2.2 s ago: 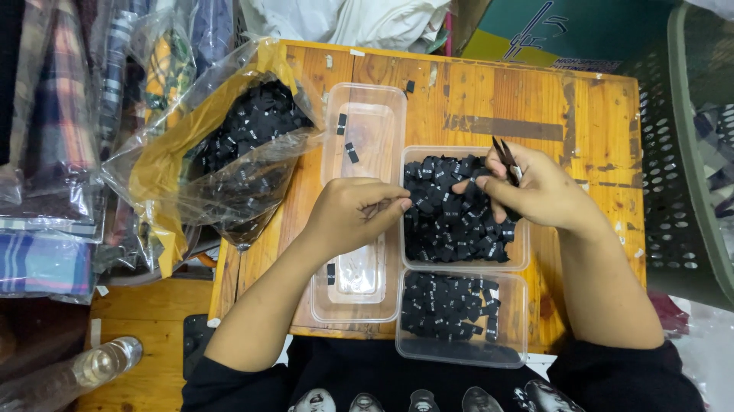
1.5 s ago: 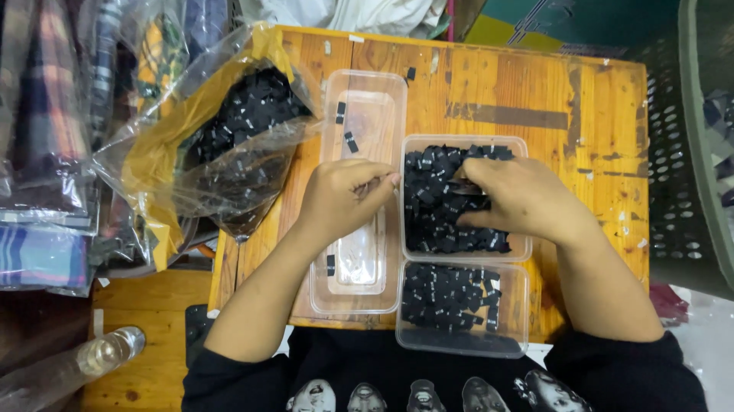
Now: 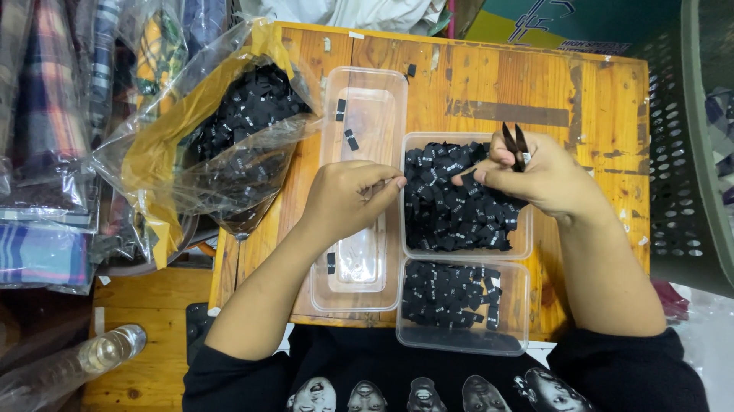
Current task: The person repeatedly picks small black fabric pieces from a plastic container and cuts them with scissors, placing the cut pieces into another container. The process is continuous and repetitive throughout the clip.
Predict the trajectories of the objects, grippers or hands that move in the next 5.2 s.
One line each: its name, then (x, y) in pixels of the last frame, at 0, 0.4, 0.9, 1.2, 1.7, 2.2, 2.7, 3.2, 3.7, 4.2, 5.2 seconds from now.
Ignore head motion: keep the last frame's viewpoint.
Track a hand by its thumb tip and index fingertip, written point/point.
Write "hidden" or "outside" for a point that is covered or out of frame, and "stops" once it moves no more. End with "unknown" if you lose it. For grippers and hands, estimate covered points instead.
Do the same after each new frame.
black thread snips: (518, 149) (513, 150) (488, 191) (503, 180) (481, 187) (508, 173) (501, 177) (498, 173) (490, 176) (503, 166) (501, 158)
left hand: (399, 177)/(402, 177) (399, 178)/(402, 177) (402, 178)/(405, 177) (402, 177)/(405, 176) (402, 176)/(405, 178) (400, 179)/(403, 179) (402, 187)/(402, 182) (401, 190)/(405, 186) (408, 194)/(412, 192) (414, 212)/(417, 203) (415, 221)/(421, 204)
right hand: (479, 174)/(506, 169) (481, 172)/(515, 168) (494, 212)/(493, 198) (459, 190)/(488, 200) (483, 204)/(464, 187) (486, 190)/(498, 183) (470, 201)/(498, 193) (469, 188)/(491, 186) (466, 198)/(476, 183) (472, 181)/(482, 174) (489, 174)/(505, 172)

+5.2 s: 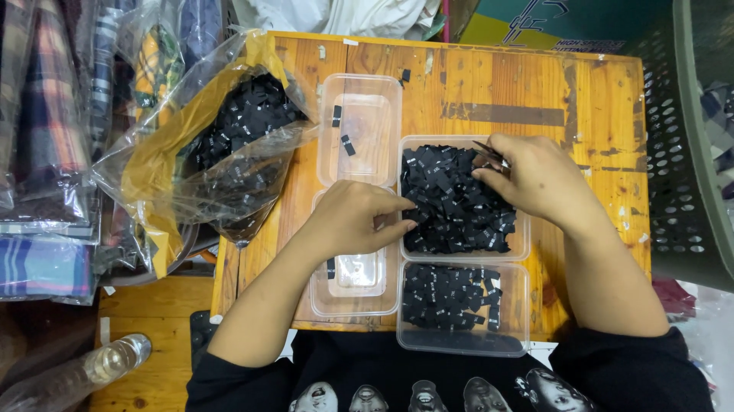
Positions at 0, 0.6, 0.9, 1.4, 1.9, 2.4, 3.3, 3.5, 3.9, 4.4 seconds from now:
black thread snips: (495, 159) (483, 173) (486, 169) (477, 251) (502, 218) (499, 179) (523, 161) (533, 148) (485, 200) (482, 196)
small black fabric label: hidden hidden hidden (437, 197) (437, 190) (440, 192) (454, 178) (452, 165) (457, 167) (462, 171)
left hand: (411, 224)/(416, 208) (410, 223)/(416, 207) (406, 215)/(413, 201) (433, 207)/(438, 188) (431, 201)/(437, 179) (442, 207)/(445, 176) (452, 185)/(451, 188) (450, 173)/(452, 173) (453, 172)/(457, 165) (453, 177)/(461, 170)
right hand: (484, 175)/(499, 173) (475, 185)/(480, 177) (486, 181)/(485, 172) (452, 205)/(472, 231) (447, 195)/(488, 214) (449, 193)/(487, 200) (464, 171)/(510, 178) (491, 153)/(508, 168) (484, 171)/(468, 210) (481, 166)/(471, 213)

